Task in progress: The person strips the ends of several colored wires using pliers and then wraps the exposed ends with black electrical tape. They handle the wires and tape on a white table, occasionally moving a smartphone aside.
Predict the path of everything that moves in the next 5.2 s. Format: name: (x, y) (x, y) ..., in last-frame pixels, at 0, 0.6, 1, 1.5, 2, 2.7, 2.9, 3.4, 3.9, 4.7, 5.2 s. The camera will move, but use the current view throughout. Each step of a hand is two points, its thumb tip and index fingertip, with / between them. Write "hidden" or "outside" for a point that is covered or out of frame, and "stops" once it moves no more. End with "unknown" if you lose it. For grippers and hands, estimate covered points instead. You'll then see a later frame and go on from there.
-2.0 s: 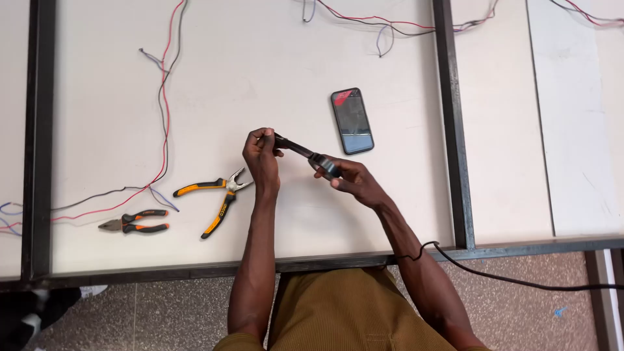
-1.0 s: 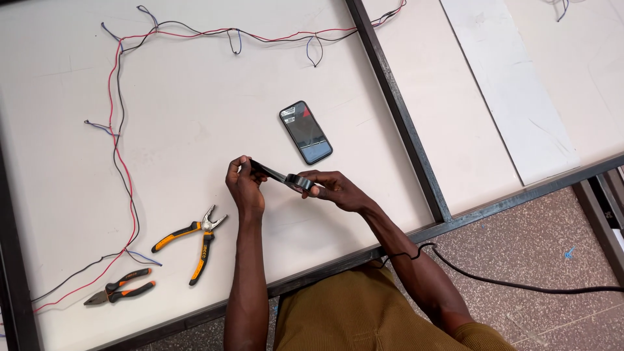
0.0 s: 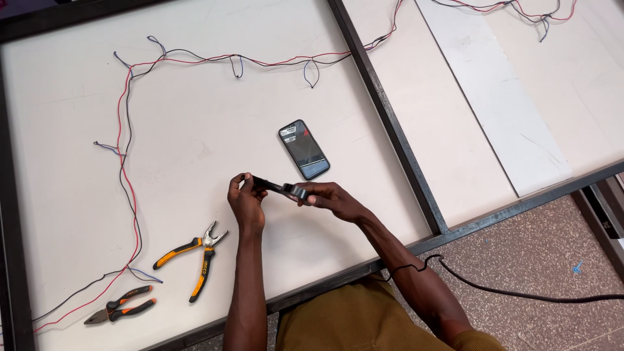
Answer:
black electrical tape roll: (295, 191) (321, 196) (311, 198) (347, 204) (367, 191) (340, 202) (323, 200) (320, 206) (371, 188) (366, 183) (364, 187)
yellow and black pliers: (198, 253) (198, 253) (198, 253) (198, 253) (192, 260) (162, 196) (150, 181) (146, 184) stops
left hand: (249, 174)/(248, 176) (178, 185)/(176, 187) (180, 207)/(179, 209) (173, 226)/(172, 226) (196, 234)/(196, 237) (179, 170)/(176, 172) (156, 157)/(155, 157) (141, 235)/(140, 235) (162, 255)/(160, 255) (194, 243)/(191, 247) (182, 247)/(173, 250)
right hand: (305, 198)/(293, 198) (308, 202)/(316, 198) (323, 192)/(310, 201) (356, 208)/(345, 203) (353, 195)/(366, 192) (321, 205)/(329, 204) (311, 203)/(316, 202) (329, 218)/(319, 207) (356, 192)/(360, 187) (355, 188)/(364, 185) (351, 189)/(363, 186)

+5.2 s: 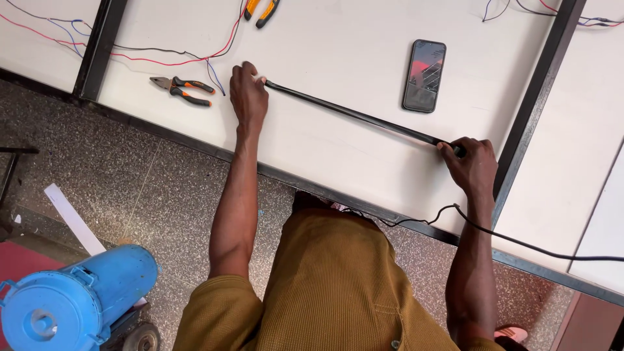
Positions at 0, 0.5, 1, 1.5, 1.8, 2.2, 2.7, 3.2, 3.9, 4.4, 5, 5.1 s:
black electrical tape roll: (456, 150) (453, 151) (452, 149) (442, 151) (428, 159) (428, 159) (428, 159) (428, 159) (428, 159) (417, 153) (426, 146) (427, 145)
black smartphone: (424, 76) (424, 76) (424, 76) (424, 76) (424, 76) (418, 78) (486, 117) outside outside stops
left hand: (262, 80)/(255, 76) (298, 113)/(274, 87) (331, 130)/(302, 100) (424, 175)/(416, 134) (415, 178)/(421, 144) (398, 153)/(398, 150) (465, 114)/(471, 113) (571, 188)/(575, 170) (562, 151)/(565, 146) (375, 113)/(379, 108) (383, 163)/(383, 128) (397, 167)/(400, 133)
right hand: (440, 144)/(450, 150) (436, 145)/(447, 152) (434, 145)/(446, 151) (427, 147)/(440, 154) (407, 118)/(453, 93) (397, 110)/(450, 81) (463, 148)/(498, 142) outside (605, 164)/outside (405, 166)/(420, 143) (421, 156)/(429, 136) (421, 154)/(430, 134)

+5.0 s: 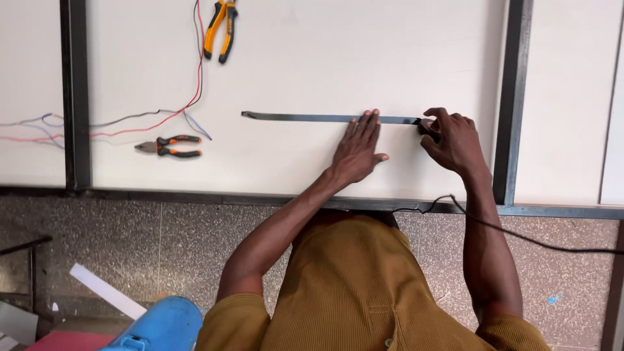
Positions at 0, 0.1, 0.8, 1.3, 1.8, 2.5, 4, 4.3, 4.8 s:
black electrical tape roll: (428, 128) (429, 128) (439, 120) (457, 116) (442, 116) hidden (450, 113) stops
left hand: (389, 157)/(379, 122) (405, 156)/(397, 122) (428, 152)/(422, 120) (444, 152)/(430, 115) (441, 151)/(429, 114) (397, 153)/(397, 119) (291, 138)/(301, 106) (314, 147)/(325, 118) (340, 142)/(353, 116)
right hand: (425, 140)/(427, 118) (426, 138)/(429, 116) (427, 126)/(434, 123) (449, 117)/(440, 106) (428, 116)/(437, 123) (421, 107)/(437, 85) (371, 112)/(416, 104) (348, 125)/(357, 111) (374, 124)/(382, 105)

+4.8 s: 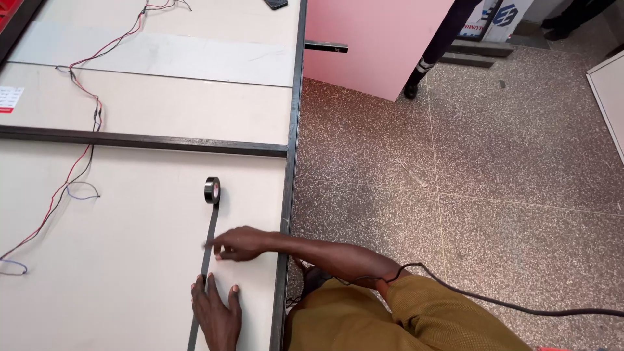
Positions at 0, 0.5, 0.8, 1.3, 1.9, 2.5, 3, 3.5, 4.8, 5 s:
left hand: (234, 288)/(210, 275) (229, 244)/(200, 235) (231, 254)/(206, 248) (224, 345)/outside outside outside outside outside outside outside
right hand: (217, 256)/(202, 247) (217, 149)/(224, 127) (212, 248)/(202, 245) (210, 326)/(197, 331) outside outside outside outside outside outside

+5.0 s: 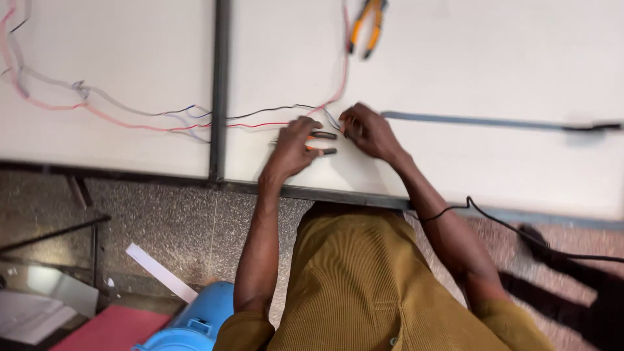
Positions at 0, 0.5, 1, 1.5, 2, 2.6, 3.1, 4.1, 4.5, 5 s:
small orange and grey pliers: (312, 142) (300, 151) (333, 98) (416, 61) (422, 62) stops
left hand: (318, 153)/(322, 127) (303, 160)/(298, 128) (277, 144)/(276, 137) (373, 117)/(371, 105) (378, 112)/(376, 113) (393, 107)/(394, 110) (412, 104)/(412, 104) (436, 94)/(445, 82) (436, 116)/(429, 104) (430, 118)/(427, 121)
right hand: (347, 130)/(343, 119) (317, 162)/(303, 130) (331, 113)/(342, 98) (408, 81)/(433, 54) (402, 96)/(397, 92) (417, 109)/(409, 104) (435, 113)/(432, 113) (433, 119)/(434, 116) (442, 113)/(435, 105) (443, 118)/(442, 112)

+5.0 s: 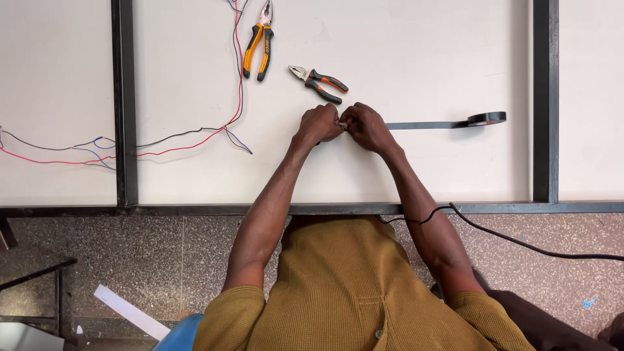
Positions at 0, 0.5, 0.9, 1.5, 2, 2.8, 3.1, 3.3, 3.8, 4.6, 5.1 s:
short piece of black tape: hidden hidden hidden hidden (328, 102) (335, 111) (321, 113) (311, 117) (310, 122) (257, 142) (260, 166)
left hand: (336, 128)/(334, 132) (333, 128)/(334, 131) (337, 126)/(336, 131) (340, 128)/(342, 130) (347, 85)/(337, 91) (337, 114)/(340, 108) (319, 118)/(322, 112) (308, 120)/(305, 112) (260, 121)/(259, 109) (251, 126)/(252, 126) (258, 164)/(256, 165)
right hand: (345, 127)/(343, 122) (344, 127)/(344, 123) (346, 126)/(345, 125) (343, 126)/(347, 126) (345, 125)/(344, 124) (336, 109)/(333, 114) (324, 113)/(324, 117) (315, 115)/(314, 117) (309, 112)/(312, 104) (260, 141)/(259, 130) (265, 152)/(254, 163)

